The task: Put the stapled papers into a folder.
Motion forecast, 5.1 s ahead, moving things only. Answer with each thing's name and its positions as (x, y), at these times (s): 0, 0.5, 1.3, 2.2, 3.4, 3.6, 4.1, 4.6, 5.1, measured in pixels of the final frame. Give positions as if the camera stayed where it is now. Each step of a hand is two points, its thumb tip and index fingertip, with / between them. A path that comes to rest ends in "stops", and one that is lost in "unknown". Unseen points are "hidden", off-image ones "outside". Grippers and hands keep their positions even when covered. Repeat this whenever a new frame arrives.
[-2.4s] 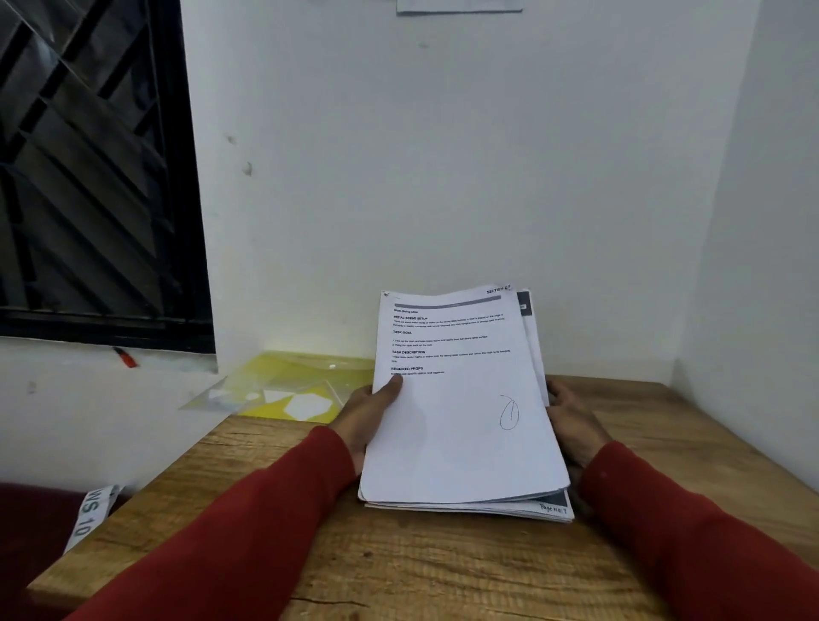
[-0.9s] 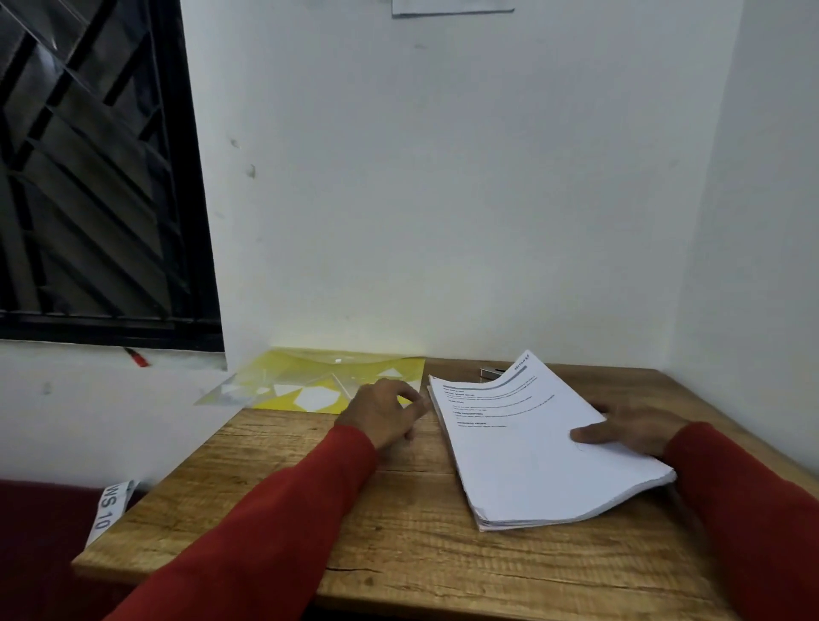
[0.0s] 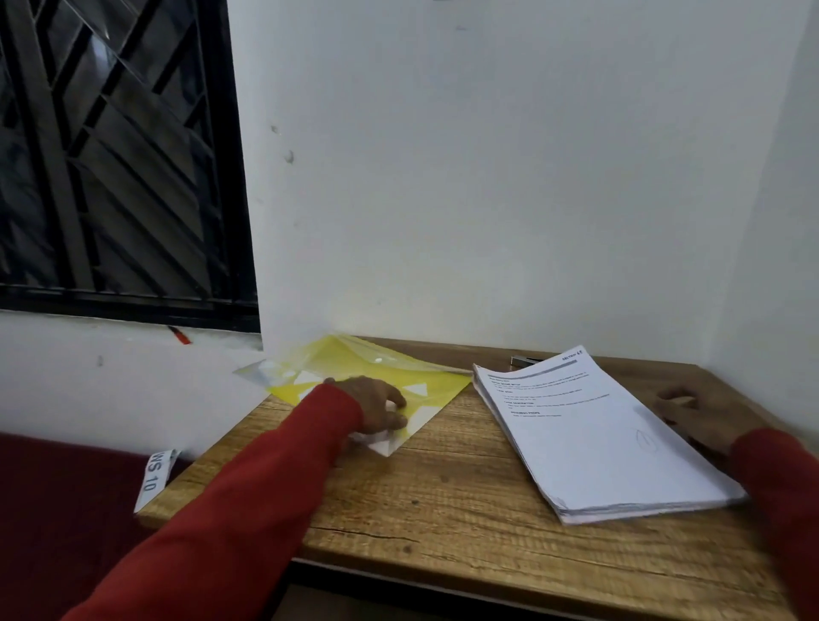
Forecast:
yellow plastic folder: (358, 382) (277, 427) (336, 442) (336, 431) (334, 436) (330, 435) (333, 434) (337, 429) (333, 427)
stapled papers with circled number: (591, 438) (591, 438) (591, 438) (591, 438) (591, 438) (591, 438) (591, 438) (591, 438) (609, 448)
left hand: (411, 413)/(389, 414) (413, 425)/(396, 417) (422, 419)/(386, 406) (411, 411)/(399, 394) (419, 413)/(393, 400) (407, 409)/(385, 399) (415, 417)/(386, 392) (405, 408)/(392, 382) (414, 413)/(392, 393)
right hand: (642, 402)/(652, 405) (630, 408)/(647, 417) (636, 412)/(646, 418) (419, 398)/(409, 386) (435, 388)/(438, 398) (423, 414)/(426, 418) (432, 388)/(432, 389) (507, 332)/(508, 329) (624, 426)/(627, 404)

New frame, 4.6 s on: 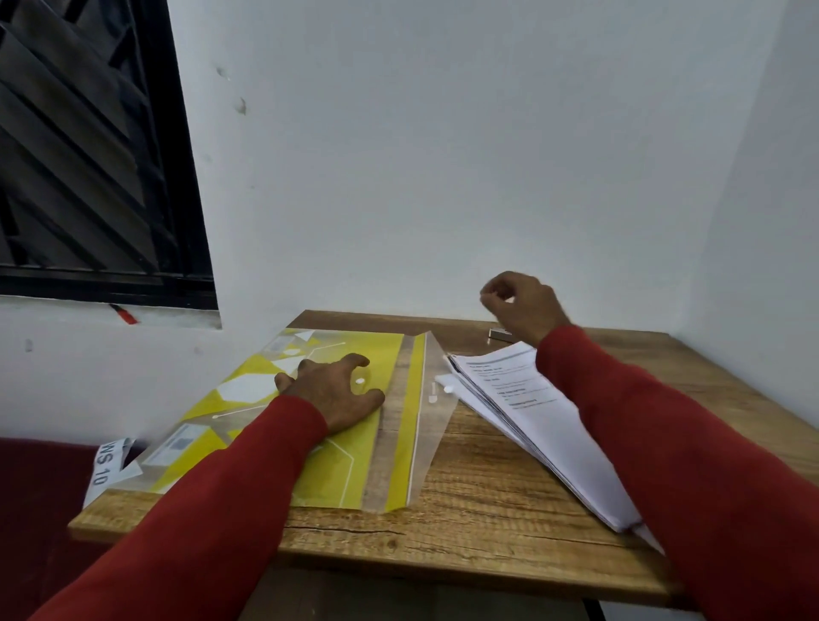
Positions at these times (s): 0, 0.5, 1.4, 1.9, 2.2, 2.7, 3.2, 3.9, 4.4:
yellow plastic folder: (307, 412) (303, 411) (307, 409) (292, 409) (295, 412) (283, 409) (281, 405) (276, 409) (277, 417)
stapled papers with circled number: (557, 423) (592, 420) (628, 351) (504, 414) (527, 421) (511, 416) (529, 425) (518, 391) (433, 388)
left hand: (382, 387)/(366, 359) (392, 392)/(367, 371) (398, 436)/(348, 391) (369, 443)/(338, 404) (382, 447)/(342, 406) (345, 411)/(347, 406) (328, 402)/(325, 439) (334, 407)/(340, 428) (366, 434)/(345, 444)
right hand: (489, 303)/(490, 300) (605, 396)/(607, 374) (645, 281)/(653, 286) (533, 347)/(536, 352) (552, 353)/(564, 357) (544, 355)/(527, 356) (554, 352)/(547, 358) (544, 327)/(536, 335) (498, 357)/(490, 365)

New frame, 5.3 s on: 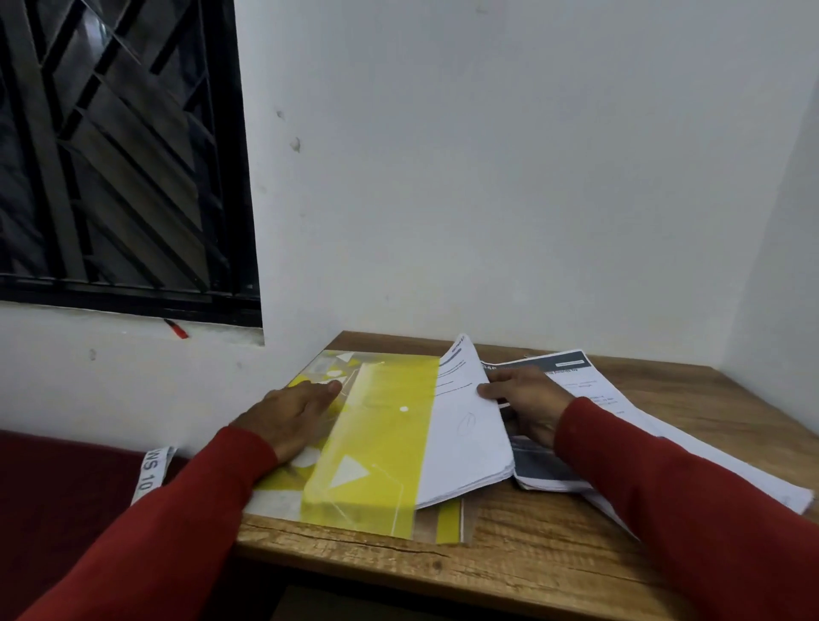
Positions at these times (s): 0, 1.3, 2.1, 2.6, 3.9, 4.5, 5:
yellow plastic folder: (352, 435) (370, 443) (341, 427) (349, 434) (338, 432) (342, 427) (344, 423)
stapled papers with circled number: (442, 429) (397, 436) stops
stapled papers with dark bands: (573, 410) (567, 425) (566, 428) (596, 419) (584, 445) (601, 463) (565, 465)
left hand: (334, 380)/(339, 390) (399, 395)/(371, 393) (436, 442)/(416, 426) (424, 437)/(407, 438) (408, 458)/(390, 434) (394, 429)/(380, 424) (407, 410)/(392, 414)
right hand: (480, 394)/(467, 389) (583, 384)/(596, 374) (589, 391)/(600, 378) (620, 372)/(630, 354) (580, 385)/(570, 372) (584, 392)/(558, 367) (552, 410)/(523, 391)

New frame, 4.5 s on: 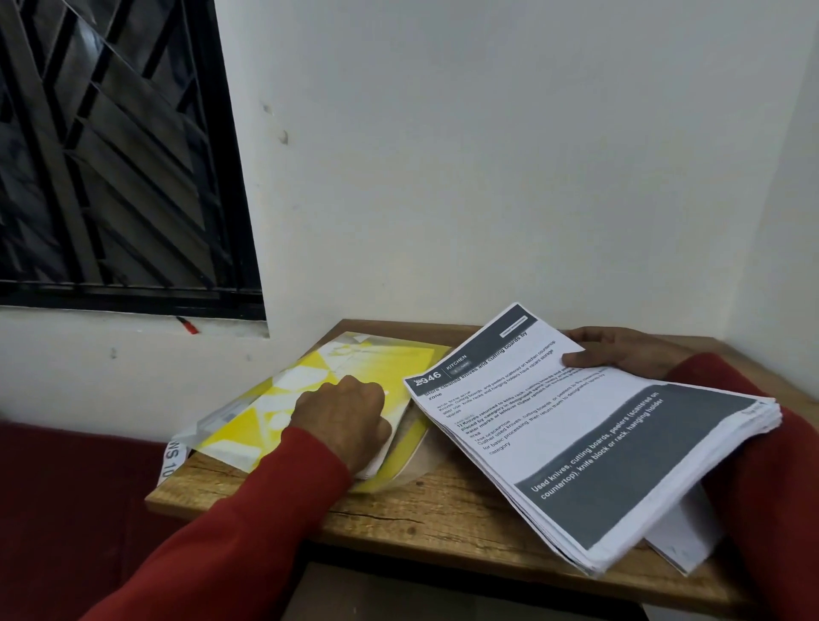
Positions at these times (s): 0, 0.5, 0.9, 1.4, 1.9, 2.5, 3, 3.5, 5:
yellow plastic folder: (326, 407) (326, 403) (327, 403) (334, 405) (346, 414) (355, 429) (365, 418) (369, 415) (358, 415)
stapled papers with dark bands: (576, 433) (540, 435) (464, 412) (456, 404) (452, 416) (429, 417) (391, 401) (366, 403) (377, 406)
stapled papers with thin dark header: (681, 535) (681, 535) (681, 535) (681, 535) (681, 535) (681, 535) (681, 535) (681, 535) (606, 461)
left hand: (376, 408)/(365, 403) (387, 388)/(375, 394) (393, 389)/(381, 396) (411, 393)/(397, 398) (431, 400)/(409, 404) (291, 382)/(276, 390) (289, 377)/(285, 395) (297, 374)/(290, 401) (460, 455)/(415, 427)
right hand: (561, 365)/(542, 343) (529, 383)/(509, 368) (499, 360)/(486, 364) (494, 357)/(479, 364) (480, 366)/(466, 378) (501, 386)/(485, 379) (483, 377)/(472, 369) (452, 376)/(447, 364) (620, 411)/(646, 410)

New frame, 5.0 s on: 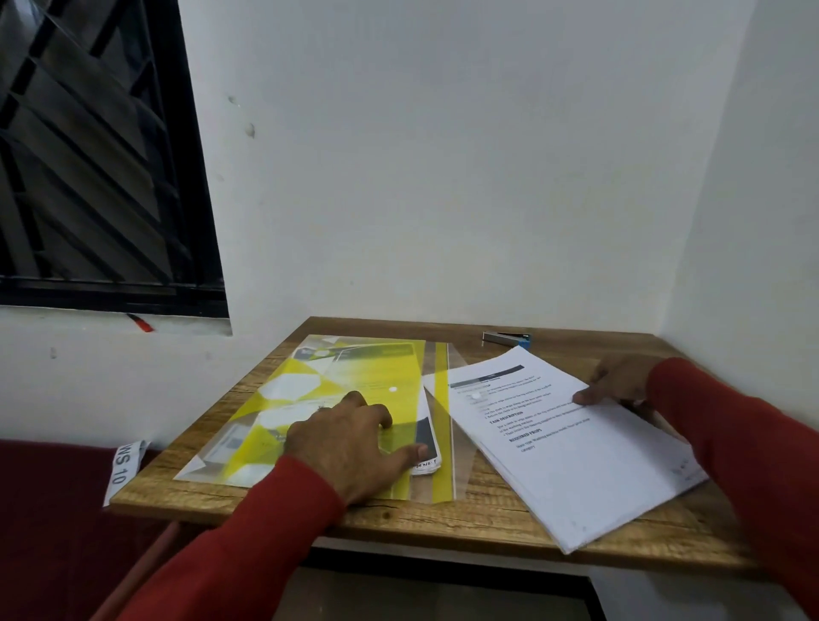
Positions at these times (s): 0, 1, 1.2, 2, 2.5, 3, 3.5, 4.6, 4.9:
yellow plastic folder: (333, 410) (339, 404) (333, 404) (327, 401) (325, 397) (326, 400) (332, 405) (354, 418) (355, 416)
stapled papers with thin dark header: (563, 442) (594, 335) (560, 388) (561, 405) (562, 415) (494, 377) (419, 393) (383, 410) (376, 409)
left hand: (432, 444)/(388, 419) (410, 410)/(392, 413) (407, 404)/(392, 407) (389, 394)/(376, 392) (382, 391)/(371, 392) (397, 400)/(386, 393) (405, 404)/(397, 395) (282, 372)/(268, 408) (285, 370)/(274, 403)
right hand: (574, 400)/(596, 399) (635, 328)/(634, 323) (585, 358)/(576, 349) unknown

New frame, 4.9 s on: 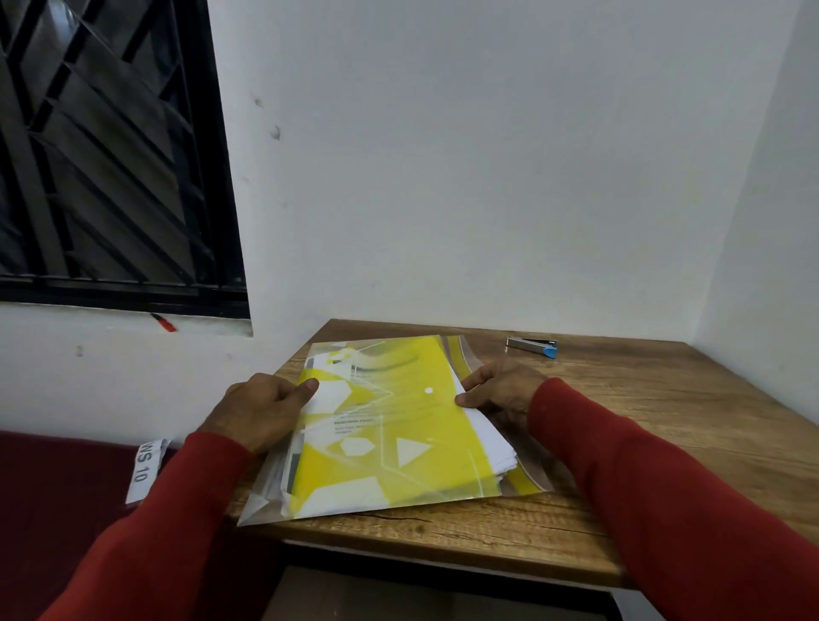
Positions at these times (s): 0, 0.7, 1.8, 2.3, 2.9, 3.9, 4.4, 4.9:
yellow plastic folder: (381, 423) (386, 418) (408, 417) (407, 418) (416, 425) stops
stapled papers with thin dark header: (407, 417) (415, 410) (440, 405) (419, 405) (415, 418) stops
left hand: (312, 375)/(300, 407) (301, 399)/(302, 390) (310, 411)/(318, 394) (315, 400)/(321, 386) (319, 398)/(326, 384) (355, 422)/(345, 394) (389, 414)/(375, 378) (462, 410)/(439, 395)
right hand: (458, 405)/(460, 395) (448, 383)/(443, 389) (494, 377)/(496, 379) (476, 380)/(464, 381) (460, 358)/(451, 375) (486, 362)/(478, 344) (465, 395)/(452, 378) (520, 392)/(534, 392)

